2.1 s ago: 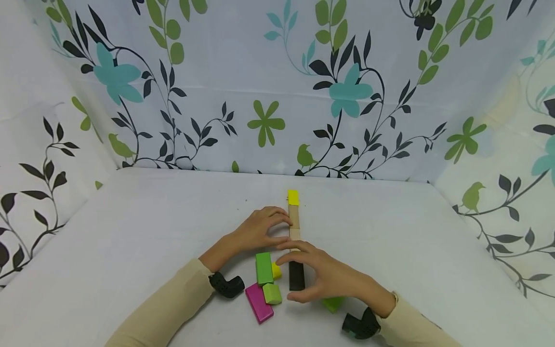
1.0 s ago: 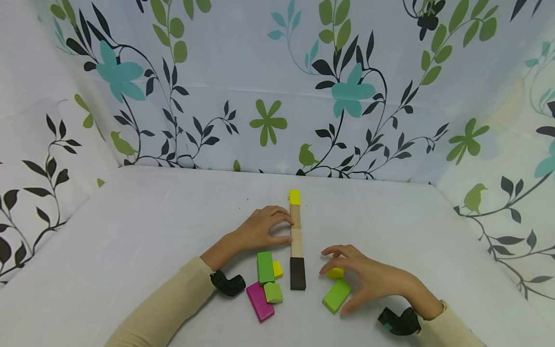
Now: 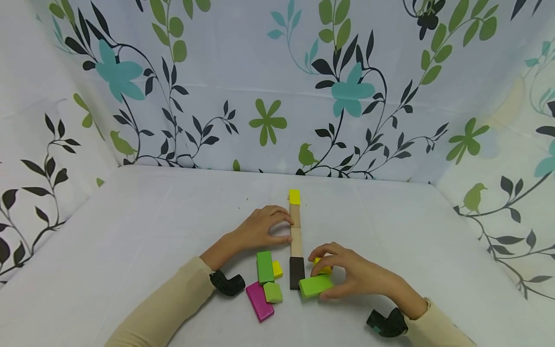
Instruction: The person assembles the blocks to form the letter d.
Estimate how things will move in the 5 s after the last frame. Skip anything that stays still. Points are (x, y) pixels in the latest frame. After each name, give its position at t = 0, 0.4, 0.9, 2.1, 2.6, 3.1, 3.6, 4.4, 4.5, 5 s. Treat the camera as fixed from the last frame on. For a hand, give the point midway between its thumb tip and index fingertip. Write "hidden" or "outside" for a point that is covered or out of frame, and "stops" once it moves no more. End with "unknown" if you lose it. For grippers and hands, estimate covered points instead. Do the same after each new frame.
long lime green block: (316, 285) (294, 284) (277, 284) (269, 281) stops
small yellow square block: (323, 265) (301, 263) (282, 264) (270, 263) stops
long green block: (265, 267) (265, 267) (265, 267) (265, 267) (265, 267) (265, 267) (265, 267) (255, 263) (254, 262) (254, 253)
left hand: (287, 232) (287, 232) (287, 232) (286, 232) (282, 224) (270, 226) (260, 235) (252, 264) (251, 263) (251, 254)
right hand: (311, 287) (290, 286) (274, 285) (273, 270) (286, 247) (289, 234) (290, 231) unknown

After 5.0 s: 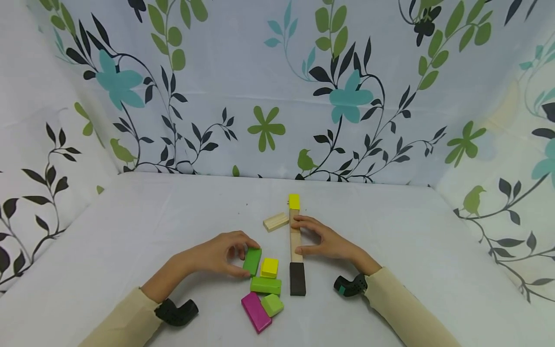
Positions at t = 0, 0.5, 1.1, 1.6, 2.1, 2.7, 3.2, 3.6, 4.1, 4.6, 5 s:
long lime green block: (266, 285) (266, 285) (266, 285) (266, 285) (266, 285) (262, 283) (243, 272) (245, 260) stops
long green block: (251, 261) (257, 246) (258, 239) (259, 238) stops
left hand: (250, 261) (251, 249) (253, 242) (253, 238) (254, 273) (251, 283) (233, 272) (237, 262) (243, 260) (250, 235) (255, 232)

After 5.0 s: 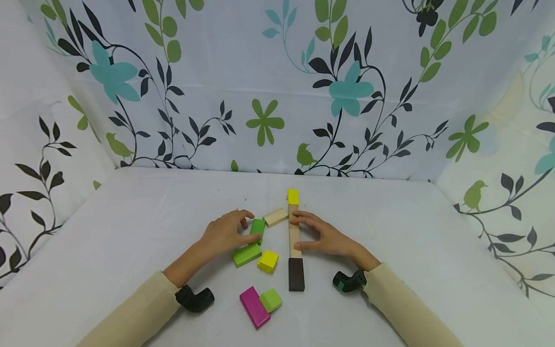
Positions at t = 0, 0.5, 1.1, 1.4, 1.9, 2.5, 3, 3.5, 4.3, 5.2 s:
small yellow square block: (268, 259) (268, 259) (268, 259) (268, 259) (268, 259) (268, 259) (268, 259) (265, 265) (227, 287) (222, 281)
small yellow square block: (266, 267) (266, 267) (266, 267) (266, 267) (266, 267) (266, 267) (266, 267) (264, 273) (226, 295) (224, 286)
long magenta block: (254, 307) (254, 307) (254, 307) (254, 307) (254, 307) (254, 307) (254, 307) (254, 307) (254, 307) (250, 294)
left hand: (253, 228) (252, 228) (246, 244) (237, 259) (236, 260) (238, 258) (257, 261) (259, 266) (226, 290) (240, 289)

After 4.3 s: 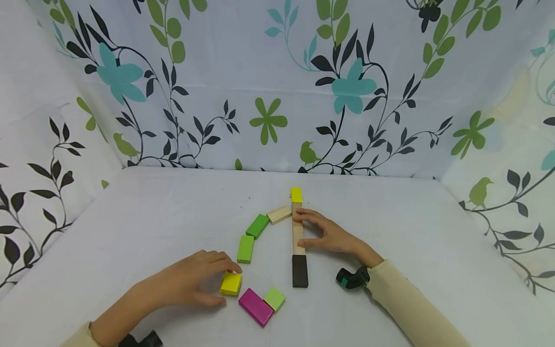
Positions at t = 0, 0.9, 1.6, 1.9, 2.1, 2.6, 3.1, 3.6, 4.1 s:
small yellow square block: (231, 291) (225, 280) stops
long magenta block: (256, 307) (254, 290) (255, 283) (253, 278) (249, 275) (247, 273) (250, 278) stops
small light green square block: (274, 299) (274, 299) (274, 299) (274, 299) (274, 299) (274, 299) (274, 299) (278, 285) (270, 286)
left hand: (230, 286) (244, 285) (248, 281) (246, 276) (243, 273) (246, 274) (272, 281) (272, 285) (265, 285)

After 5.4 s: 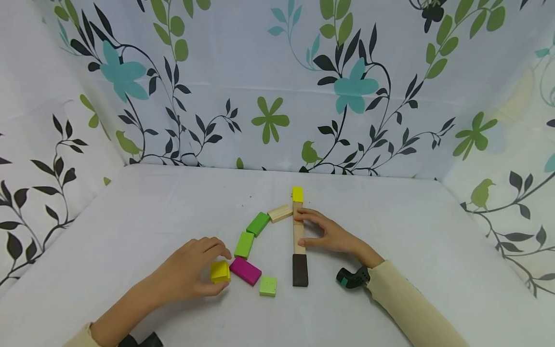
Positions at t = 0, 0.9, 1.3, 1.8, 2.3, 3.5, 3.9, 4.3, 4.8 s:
small yellow square block: (219, 270) (241, 275) (257, 279) (281, 288) (281, 293) (281, 289) stops
left hand: (225, 271) (243, 275) (259, 281) (282, 290) (282, 295) (269, 286) (274, 287) (271, 282) (244, 270)

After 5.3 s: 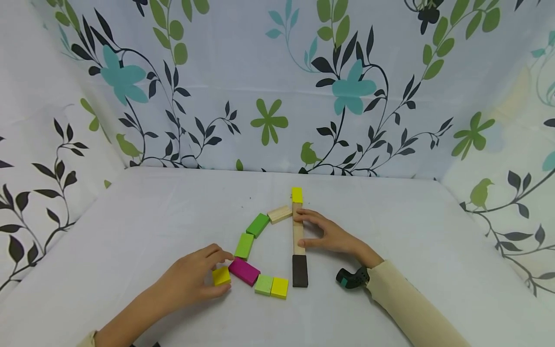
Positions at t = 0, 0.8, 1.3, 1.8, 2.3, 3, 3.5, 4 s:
small yellow square block: (221, 277) (221, 277) (234, 282) (259, 286) (280, 294) (300, 298) stops
left hand: (227, 273) (223, 278) (237, 284) (260, 288) (283, 294) (300, 298) (297, 293) (289, 290)

